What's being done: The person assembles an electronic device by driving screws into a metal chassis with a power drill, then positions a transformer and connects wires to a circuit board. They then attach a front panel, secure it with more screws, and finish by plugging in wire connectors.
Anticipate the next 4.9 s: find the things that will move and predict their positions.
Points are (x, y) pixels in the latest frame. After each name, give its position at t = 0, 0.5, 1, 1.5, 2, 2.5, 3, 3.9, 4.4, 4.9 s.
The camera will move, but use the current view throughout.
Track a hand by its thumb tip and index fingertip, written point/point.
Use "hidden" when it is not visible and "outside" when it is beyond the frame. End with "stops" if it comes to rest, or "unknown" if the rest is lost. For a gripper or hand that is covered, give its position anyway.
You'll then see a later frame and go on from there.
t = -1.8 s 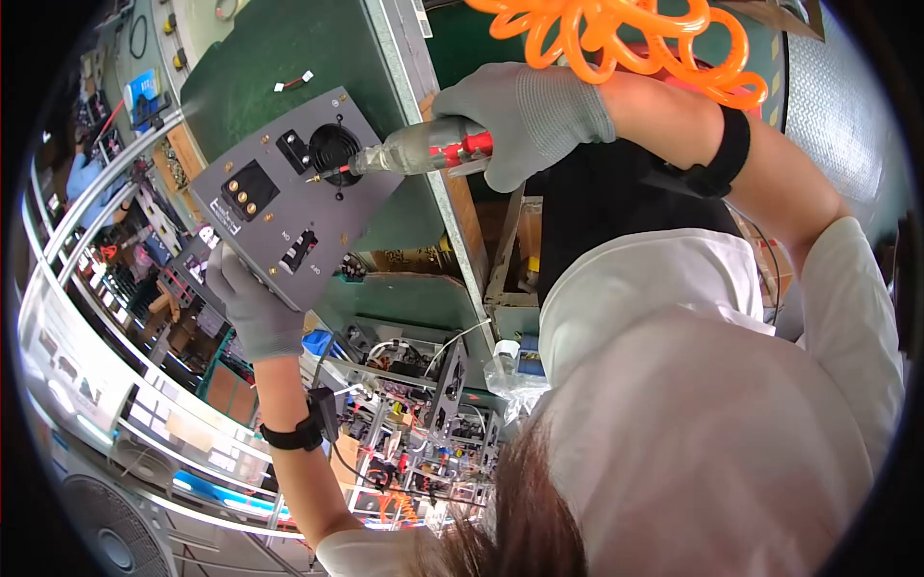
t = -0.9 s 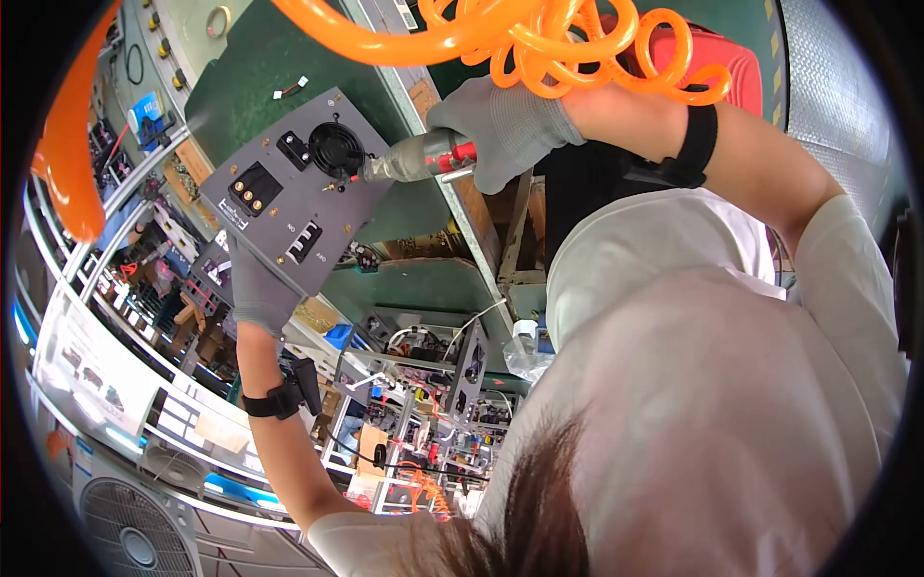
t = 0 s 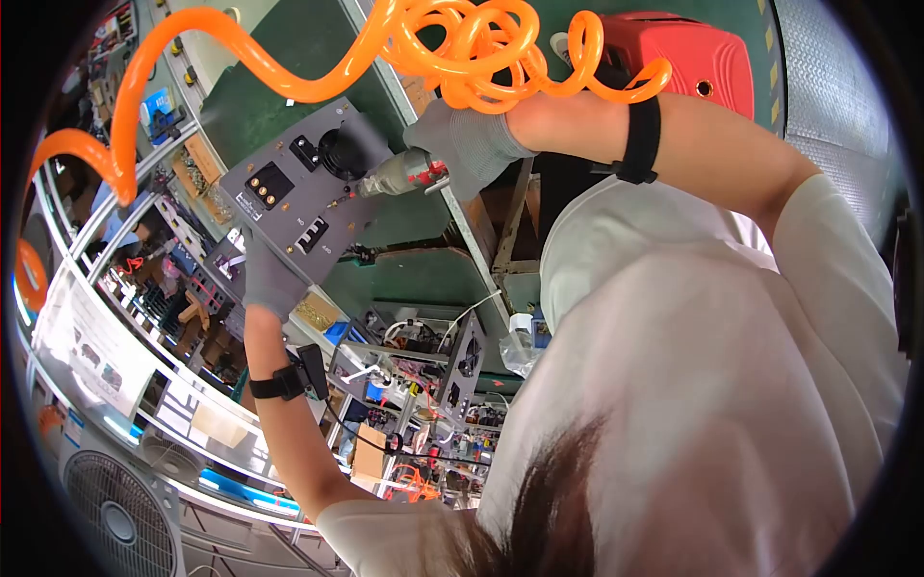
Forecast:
grey metal chassis with circuit boards: (296, 202) (298, 203) (296, 206) (299, 203) (295, 207) (295, 208) (295, 209) (291, 209) (259, 236) (256, 251)
silver and red pneumatic screwdriver: (409, 170) (399, 174) (385, 179) (381, 187) (383, 186) (383, 180) (382, 171) (377, 181) (386, 178) (367, 203)
left hand: (279, 212)/(290, 195) (263, 212)/(288, 197) (295, 236)/(296, 200) (258, 209)/(284, 195) (311, 234)/(302, 204) (302, 233)/(302, 204) (278, 215)/(301, 195) (328, 232)/(299, 197) (307, 270)/(261, 248) (298, 250)/(282, 253)
right hand: (475, 182)/(448, 157) (464, 181)/(434, 153) (449, 177)/(418, 152) (450, 193)/(419, 161) (445, 196)/(426, 159) (444, 182)/(421, 156) (439, 166)/(414, 149) (434, 184)/(413, 158) (437, 191)/(407, 156) (409, 222)/(377, 183)

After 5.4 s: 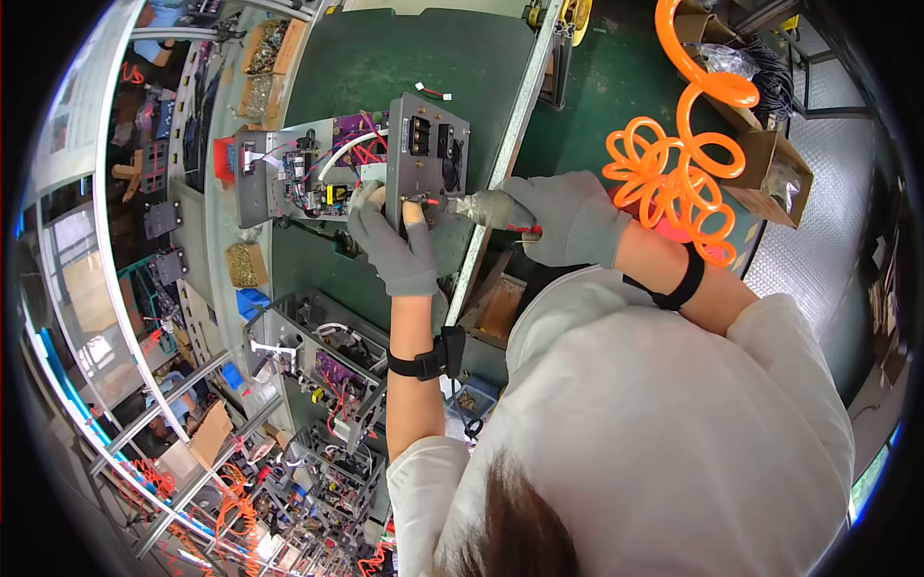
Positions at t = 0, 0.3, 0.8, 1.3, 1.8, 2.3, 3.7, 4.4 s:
grey metal chassis with circuit boards: (354, 167) (354, 166) (352, 169) (351, 168) (344, 169) (343, 171) (343, 171) (328, 183)
silver and red pneumatic screwdriver: (502, 211) (500, 210) (499, 221) (498, 216) (596, 171) (624, 75) hidden hidden
left hand: (415, 204)/(387, 190) (417, 204)/(390, 189) (417, 205)/(388, 190) (420, 204)/(384, 191) (411, 194)/(388, 196) (416, 206)/(347, 204) (367, 243)/(364, 235) (377, 199)/(373, 207)
right hand: (533, 240)/(519, 204) (537, 244)/(512, 197) (522, 261)/(518, 241) (519, 261)/(512, 222) (625, 211)/(612, 169) (639, 87)/(641, 74) (373, 89)/(381, 84) (395, 139)/(387, 141)

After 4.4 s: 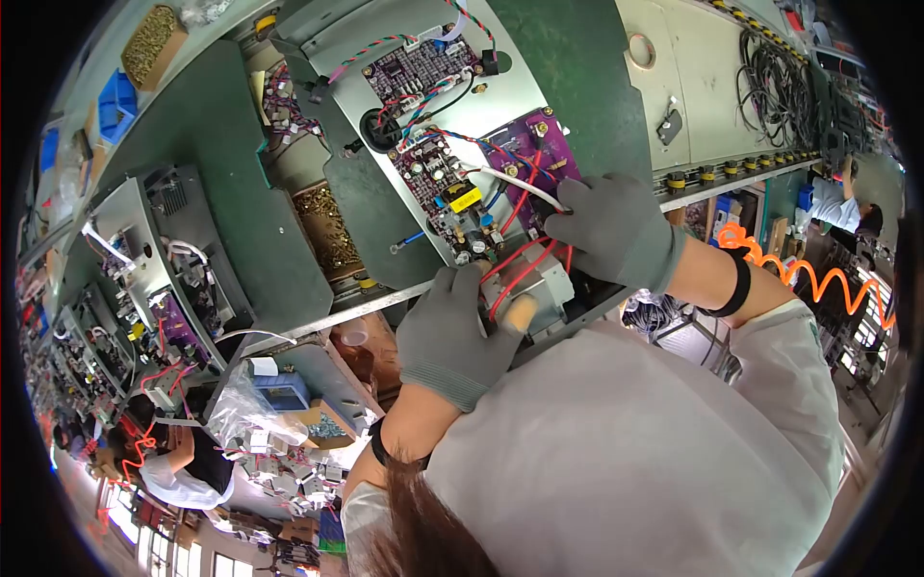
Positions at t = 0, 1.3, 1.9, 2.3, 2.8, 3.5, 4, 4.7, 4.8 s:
short jumper cable with white connectors: (559, 149) (559, 149) (556, 136) (595, 116) (457, 223) (430, 232) (439, 227) (521, 233) (521, 239)
left hand: (526, 306)/(484, 272) (510, 279)/(489, 245) (479, 272)/(442, 225) (352, 259)/(338, 235) (425, 261)/(405, 196) (425, 251)/(408, 206) (419, 271)/(418, 261) (419, 209)/(426, 171) (419, 207)/(429, 171)
right hand: (574, 244)/(566, 231) (570, 249)/(548, 233) (541, 153)/(560, 149) (593, 109)/(590, 101) (506, 241)/(482, 219) (449, 243)/(443, 216) (448, 238)/(449, 216) (524, 242)/(547, 230) (526, 246)/(549, 234)

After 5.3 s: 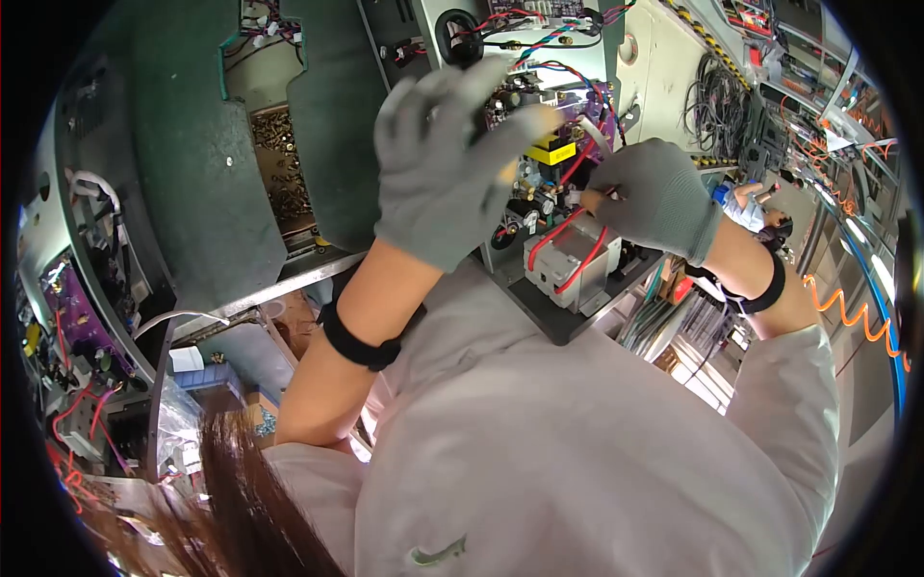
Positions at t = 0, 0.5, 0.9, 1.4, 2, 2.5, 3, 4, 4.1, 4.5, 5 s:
grey metal chassis with circuit boards: (541, 115) (541, 115) (548, 115) (544, 98) (517, 86) (632, 135) (632, 135) (578, 112) (575, 110) (610, 118) (625, 120)
short jumper cable with white connectors: (577, 198) (643, 135) (706, 136) (755, 140) (790, 146) (666, 290) (631, 299) hidden hidden hidden hidden
left hand: (503, 149)/(532, 113) (426, 264)/(398, 246) (469, 272)/(465, 256) (405, 230)/(441, 190) (346, 6)/(353, 17) (624, 285)/(644, 279) (611, 278)/(599, 260) (554, 188)/(484, 130) (552, 177)/(483, 115) (533, 184)/(489, 142) (531, 208)/(498, 192)
right hand: (593, 203)/(604, 199) (647, 123)/(641, 87) outside outside (783, 150)/(788, 134) (671, 283)/(658, 267) (644, 290)/(647, 283) (559, 117)/(556, 104) (558, 120)/(556, 108) (556, 118)/(544, 99) (557, 136)/(557, 116)

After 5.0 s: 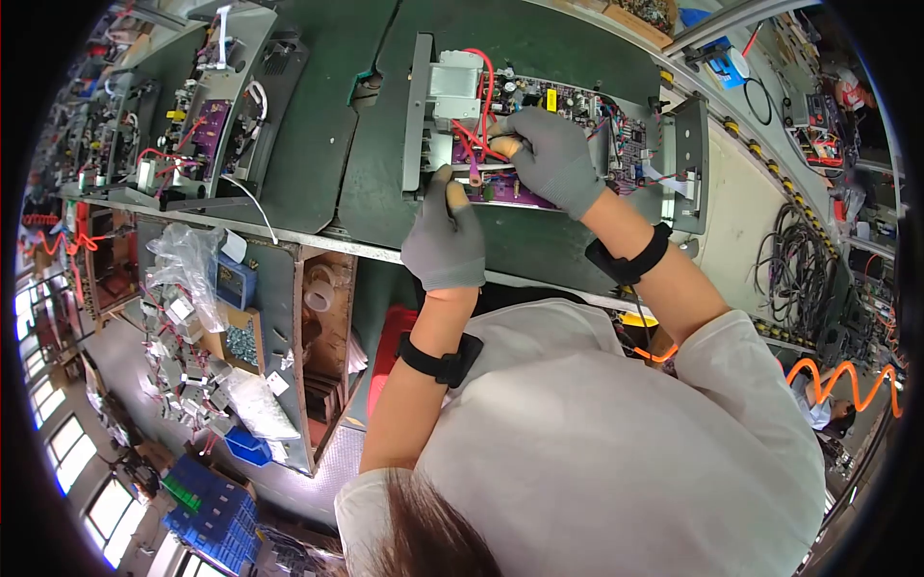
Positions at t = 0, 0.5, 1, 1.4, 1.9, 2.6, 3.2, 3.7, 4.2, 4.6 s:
grey metal chassis with circuit boards: (556, 137) (564, 143) (563, 145) (564, 143) (565, 144) (561, 147) (557, 138) (559, 138) (541, 133) (538, 149)
short jumper cable with white connectors: hidden (501, 123) (513, 103) (517, 102) (504, 110) hidden hidden hidden hidden hidden
left hand: (458, 183)/(445, 173) (473, 160)/(451, 162) (458, 185)/(430, 170) (465, 187)/(458, 164) (476, 158)/(447, 171) (469, 159)/(445, 147) (476, 165)/(456, 153) (477, 168)/(457, 153) (482, 182)/(463, 144) (523, 236)/(519, 199)
right hand: (496, 144)/(500, 132) (519, 132)/(514, 117) (531, 118)/(525, 103) (538, 121)/(528, 106) (520, 122)/(520, 124) (506, 129)/(505, 124) (490, 141)/(492, 135) (494, 136)/(492, 123) (504, 136)/(499, 116) (514, 143)/(507, 113)

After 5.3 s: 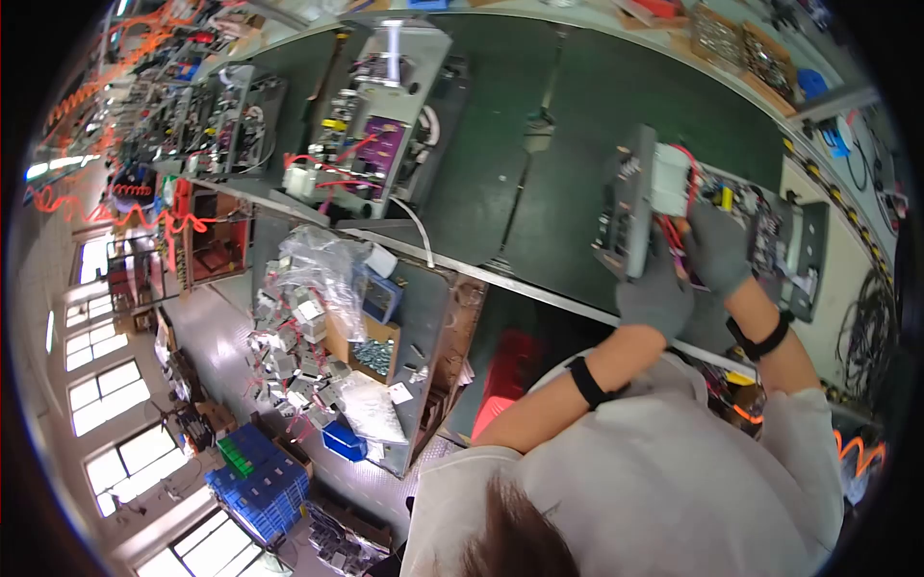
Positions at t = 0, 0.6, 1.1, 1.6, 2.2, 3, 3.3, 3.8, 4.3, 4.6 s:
grey metal chassis with circuit boards: (715, 224) (725, 233) (718, 232) (717, 235) (716, 231) (714, 229) (723, 233) (729, 237) (728, 219) (727, 208)
left hand: (674, 271)/(649, 220) (667, 254)/(646, 214) (666, 254)/(657, 221) (670, 265)/(655, 218) (656, 270)/(631, 226) (642, 273)/(626, 233) (681, 302)/(668, 271) (660, 158)/(671, 128) (658, 172)/(651, 147) (665, 177)/(648, 127)
right hand: (682, 228)/(686, 207) (680, 218)/(677, 211) (670, 215)/(666, 204) (675, 217)/(666, 210) (697, 268)/(693, 256) (696, 270)/(697, 257) (694, 271)/(695, 256) (695, 274)/(703, 255) (710, 272)/(712, 252) (716, 269)/(711, 258)

